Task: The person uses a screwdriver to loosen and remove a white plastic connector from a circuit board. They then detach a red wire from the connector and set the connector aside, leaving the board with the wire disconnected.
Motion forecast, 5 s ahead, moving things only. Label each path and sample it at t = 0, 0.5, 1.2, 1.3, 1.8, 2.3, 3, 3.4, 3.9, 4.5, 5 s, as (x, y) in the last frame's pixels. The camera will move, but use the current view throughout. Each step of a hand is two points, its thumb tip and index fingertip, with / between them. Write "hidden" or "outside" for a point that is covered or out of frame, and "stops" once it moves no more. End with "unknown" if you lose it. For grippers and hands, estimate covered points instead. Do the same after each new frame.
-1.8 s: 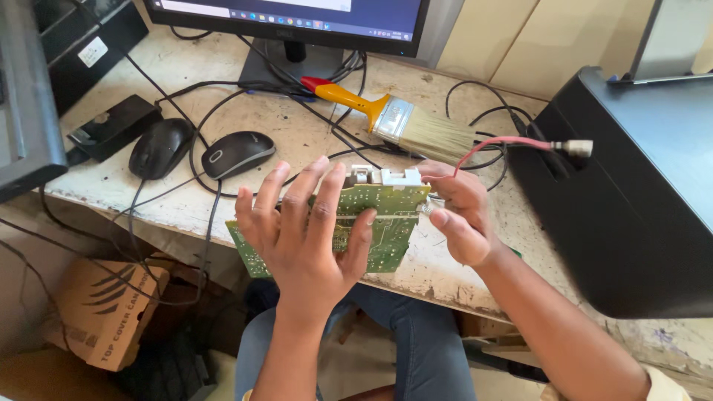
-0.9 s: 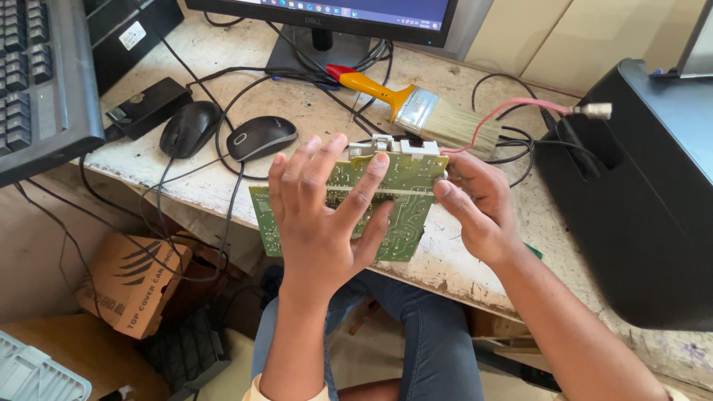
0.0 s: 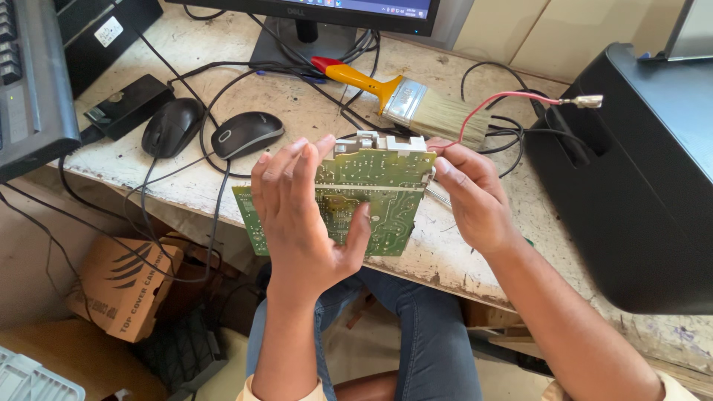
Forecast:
circuit board with white connector and red wire: (336, 202) (339, 201) (337, 203) (336, 208) (332, 216) (331, 216) (334, 219) (333, 212) stops
left hand: (364, 200)/(309, 147) (332, 213)/(281, 146) (344, 206)/(288, 150) (366, 210)/(293, 156) (374, 216)/(277, 160) (376, 219)/(280, 165) (379, 218)/(279, 161) (377, 206)/(287, 156) (380, 203)/(288, 153) (383, 202)/(286, 151) (387, 202)/(334, 159)
right hand: (444, 165)/(421, 154) (436, 168)/(419, 155) (414, 193)/(417, 168) (409, 200)/(421, 171) (397, 231)/(409, 188) (406, 230)/(410, 190) (407, 234)/(410, 192) (445, 206)/(409, 166) (426, 205)/(405, 157) (425, 212)/(421, 164) (427, 210)/(423, 167)

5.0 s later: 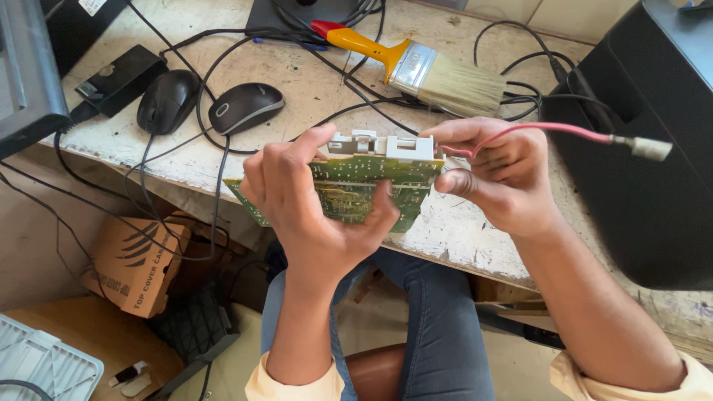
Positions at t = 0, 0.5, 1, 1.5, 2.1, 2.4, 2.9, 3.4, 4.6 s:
left hand: (391, 177)/(331, 130) (390, 179)/(324, 133) (388, 180)/(348, 144) (390, 178)/(348, 141) (394, 176)/(356, 141) stops
right hand: (436, 186)/(431, 138) (430, 195)/(432, 150) (443, 187)/(442, 141) (448, 188)/(436, 143) (441, 193)/(445, 129) (465, 164)/(465, 146) (455, 154)/(442, 123) (442, 183)/(441, 138) (463, 149)/(446, 136)

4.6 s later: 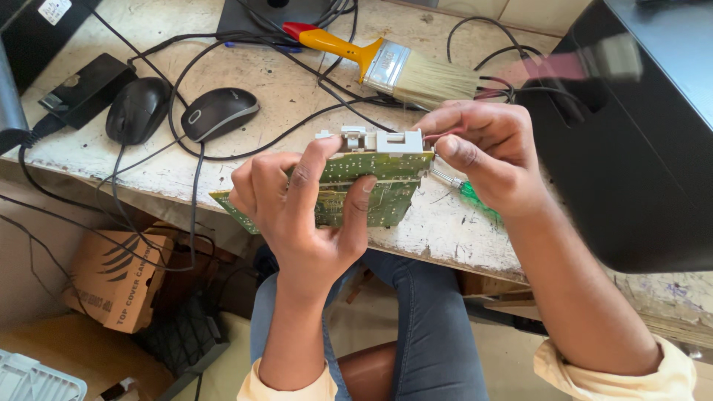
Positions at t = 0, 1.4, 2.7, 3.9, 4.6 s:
circuit board with white connector and red wire: (326, 185) (341, 180) (327, 143) (334, 140) (336, 143)
left hand: (374, 175)/(334, 142) (338, 200)/(273, 174) (307, 265)/(303, 235) (307, 266)/(303, 240) (306, 260)/(296, 236)
right hand: (442, 147)/(426, 135) (378, 254)/(370, 189) (356, 238)/(331, 221) stops

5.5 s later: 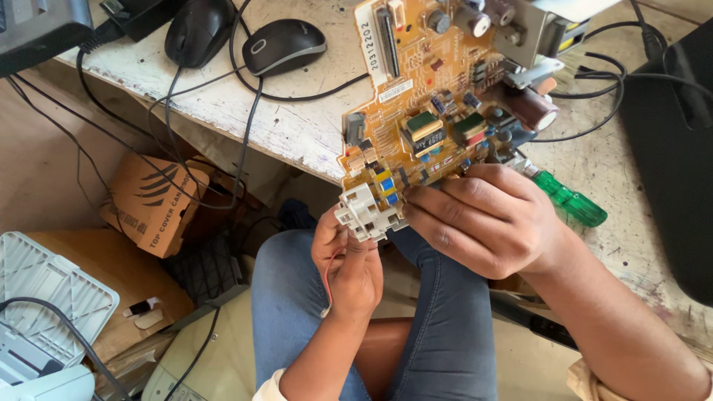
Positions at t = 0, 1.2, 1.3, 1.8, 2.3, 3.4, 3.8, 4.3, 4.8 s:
circuit board with white connector and red wire: (446, 106) (411, 128) (412, 129) (406, 129) (406, 132) (430, 144) (429, 137) (457, 137) (450, 131)
left hand: (362, 234)/(351, 205) (362, 229)/(365, 198) (362, 228)/(366, 196) (384, 255)/(364, 196) (373, 210)/(353, 177) (469, 140)/(481, 36) (465, 125)/(484, 41) (499, 110)/(485, 75) (457, 70)/(456, 59)
right hand: (429, 214)/(410, 203) (424, 218)/(408, 170) (424, 219)/(409, 169) (427, 208)/(406, 159) (422, 219)/(403, 178) (508, 149)/(506, 93) (512, 131)/(499, 79) (579, 82)/(549, 57) (552, 97)/(521, 72)

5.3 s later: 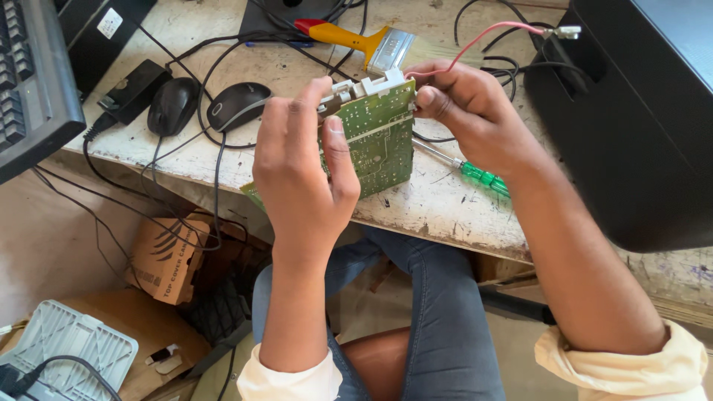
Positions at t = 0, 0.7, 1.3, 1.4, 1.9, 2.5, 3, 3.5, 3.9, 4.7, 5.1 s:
circuit board with white connector and red wire: (339, 147) (338, 147) (340, 146) (340, 145) (341, 145) (340, 145) (334, 149) (328, 158) stops
left hand: (327, 119)/(326, 84) (365, 141)/(328, 84) (357, 149)/(328, 86) (353, 150)/(323, 84) (350, 155)/(320, 82) (373, 136)/(319, 78) (376, 130)/(324, 81) (374, 139)/(327, 97) (373, 138)/(326, 98) (375, 136)/(331, 93) (360, 134)/(331, 92)
right hand: (422, 95)/(405, 82) (415, 101)/(399, 83) (416, 97)/(402, 86) (416, 96)/(402, 86) (413, 113)/(402, 86) (424, 113)/(407, 86) (417, 117)/(408, 88) (412, 137)/(405, 99) (418, 126)/(402, 96) (420, 119)/(412, 105) (410, 141)/(406, 99)

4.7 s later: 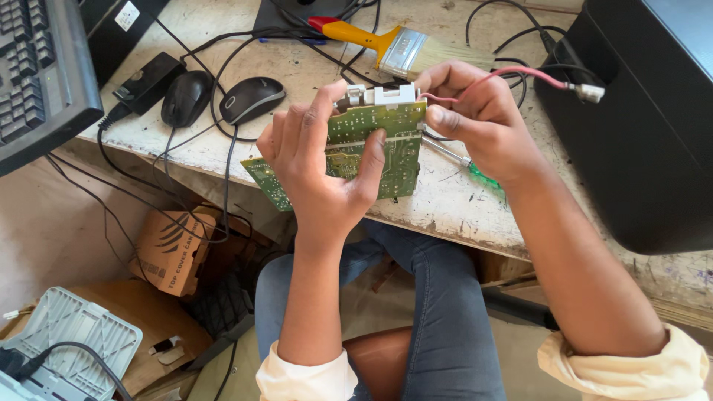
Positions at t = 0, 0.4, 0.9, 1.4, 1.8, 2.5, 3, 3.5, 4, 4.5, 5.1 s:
left hand: (384, 131)/(343, 87) (369, 128)/(343, 86) (351, 103)/(337, 79) (347, 105)/(348, 96) (374, 111)/(344, 104) (378, 103)/(344, 111) (383, 101)/(345, 111) (383, 104)/(343, 114) (383, 105)/(344, 117) (379, 109)/(344, 117) (375, 110)/(342, 119)
right hand: (428, 116)/(422, 103) (419, 138)/(416, 96) (415, 139)/(412, 98) (416, 145)/(406, 93) (416, 142)/(408, 91) (409, 130)/(409, 89) (433, 107)/(437, 105) (425, 107)/(425, 98) (414, 139)/(417, 103) (414, 137)/(419, 98) (418, 134)/(412, 91)

